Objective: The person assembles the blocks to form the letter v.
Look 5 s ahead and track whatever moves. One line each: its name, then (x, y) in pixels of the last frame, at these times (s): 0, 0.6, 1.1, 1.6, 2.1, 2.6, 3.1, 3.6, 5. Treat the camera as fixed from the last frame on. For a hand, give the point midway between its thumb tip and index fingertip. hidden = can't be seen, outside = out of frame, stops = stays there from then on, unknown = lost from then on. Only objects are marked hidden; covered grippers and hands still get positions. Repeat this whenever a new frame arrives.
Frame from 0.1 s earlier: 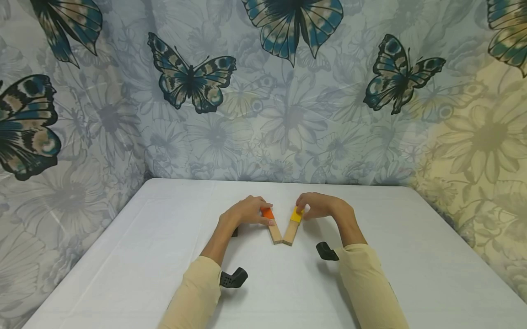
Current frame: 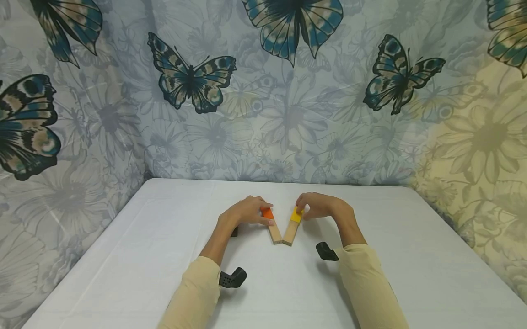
dark brown block: (235, 232) (235, 232) (235, 232) (235, 232) (235, 232) (235, 232) (235, 232) (232, 227) (262, 200)
left hand: (280, 216) (280, 216) (277, 213) (277, 213) (277, 213) (266, 210) (242, 227) (242, 234) (272, 202)

